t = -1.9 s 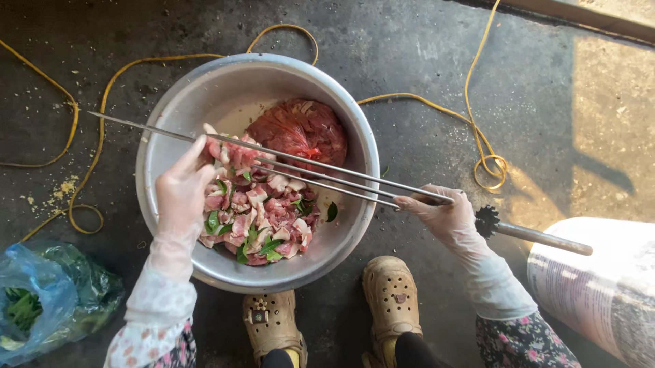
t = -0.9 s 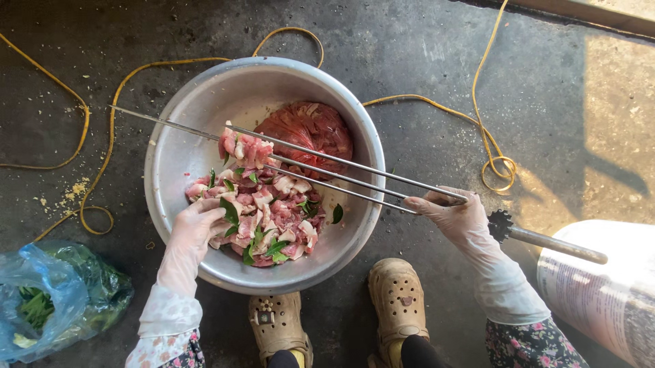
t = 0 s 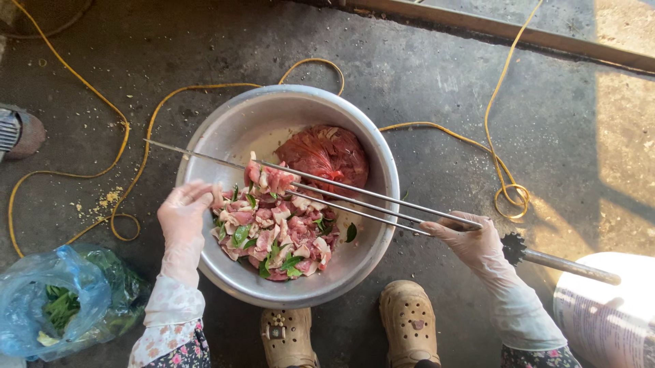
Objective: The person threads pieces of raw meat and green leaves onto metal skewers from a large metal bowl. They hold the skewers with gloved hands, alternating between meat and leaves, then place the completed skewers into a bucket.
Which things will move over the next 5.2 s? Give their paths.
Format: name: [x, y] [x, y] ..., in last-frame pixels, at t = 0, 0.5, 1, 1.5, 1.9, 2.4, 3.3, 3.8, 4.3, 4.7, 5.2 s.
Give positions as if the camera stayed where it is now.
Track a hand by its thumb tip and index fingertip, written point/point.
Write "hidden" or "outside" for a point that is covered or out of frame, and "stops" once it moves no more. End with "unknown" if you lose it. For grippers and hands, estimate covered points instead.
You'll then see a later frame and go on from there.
three-pronged metal skewer: [381, 209] [389, 215] [378, 218] [367, 202] [362, 199] [375, 207] [389, 214] [390, 216] [395, 218] [386, 213] [386, 213]
pale pink meat piece: [212, 195] [151, 165] [150, 170] [245, 154] [243, 151] [247, 162] hidden hidden hidden hidden hidden
pink and white meat strip: hidden hidden hidden hidden hidden [227, 202] [173, 177] [173, 173] [168, 163] [207, 161] [186, 165]
left hand: [208, 195]/[201, 183] [149, 169]/[150, 159] [152, 173]/[148, 160] [239, 178]/[239, 157] [260, 216]/[256, 212] [228, 205]/[228, 199] [157, 177]/[156, 169] [153, 173]/[147, 163] [154, 168]/[147, 153] [189, 170]/[189, 158] [176, 162]/[182, 155]

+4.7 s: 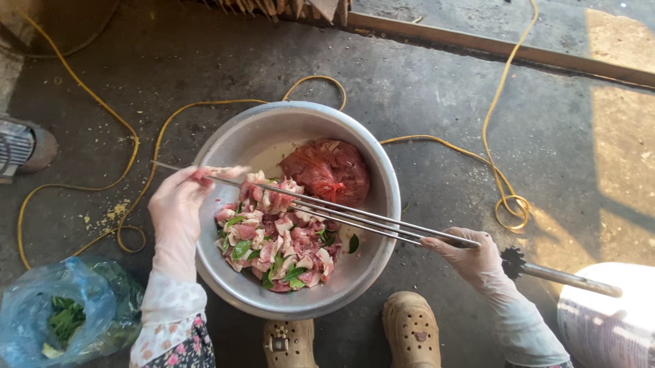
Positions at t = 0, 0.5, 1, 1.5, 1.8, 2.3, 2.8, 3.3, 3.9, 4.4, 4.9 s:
three-pronged metal skewer: [387, 226] [386, 227] [388, 227] [372, 225] [367, 217] [373, 216] [383, 224] [380, 221] stops
pink and white meat strip: [213, 176] [192, 180] [171, 183] [200, 173] [245, 172] [247, 167] [247, 181] [247, 176] stops
red meat piece with white fat: hidden hidden hidden hidden hidden [233, 221] [220, 216] [248, 220] stops
left hand: [195, 185]/[196, 174] [183, 177]/[189, 171] [141, 171]/[149, 161] [198, 164]/[204, 157] [244, 205]/[246, 199] [232, 229]/[232, 217] [215, 217]/[214, 207] [246, 227]/[243, 217] [250, 234]/[255, 224] [259, 235]/[256, 230] [246, 237]/[249, 227]

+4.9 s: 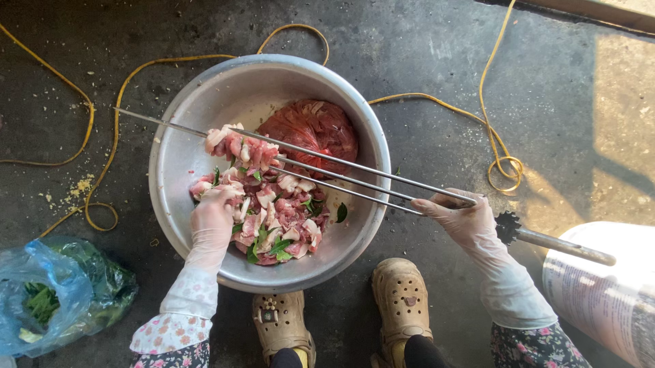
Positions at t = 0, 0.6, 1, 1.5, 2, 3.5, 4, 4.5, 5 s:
three-pronged metal skewer: [365, 184] [366, 186] [375, 190] [389, 196] [390, 197] [379, 191] [381, 197] stops
red meat piece with white fat: [230, 193] [228, 197] [210, 184] [133, 141] [115, 138] [194, 137] [149, 146] [136, 149] [207, 145]
green leaf: hidden hidden hidden hidden hidden hidden [112, 141] [99, 129] hidden
left hand: [229, 206]/[232, 195] [232, 204]/[226, 196] [200, 187]/[201, 179] [129, 150]/[121, 139] [109, 145]/[105, 135] [170, 138]/[193, 139] [126, 143]/[131, 136] [109, 137]/[124, 132] [201, 150]/[200, 133]

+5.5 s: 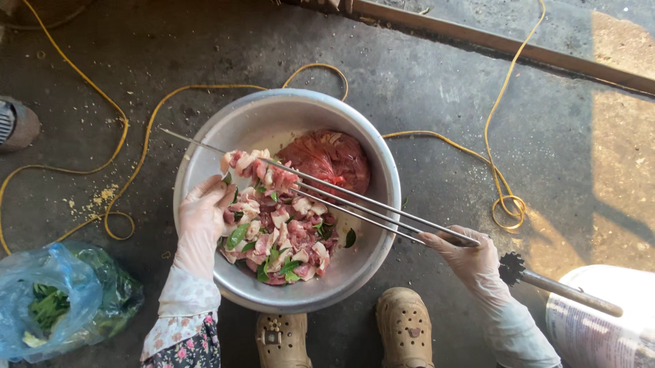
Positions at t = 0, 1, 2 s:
red meat piece with white fat: [232, 162] [237, 147] [237, 152]
left hand: [221, 189]/[218, 179] [234, 209]/[235, 208] [224, 194]/[226, 188]

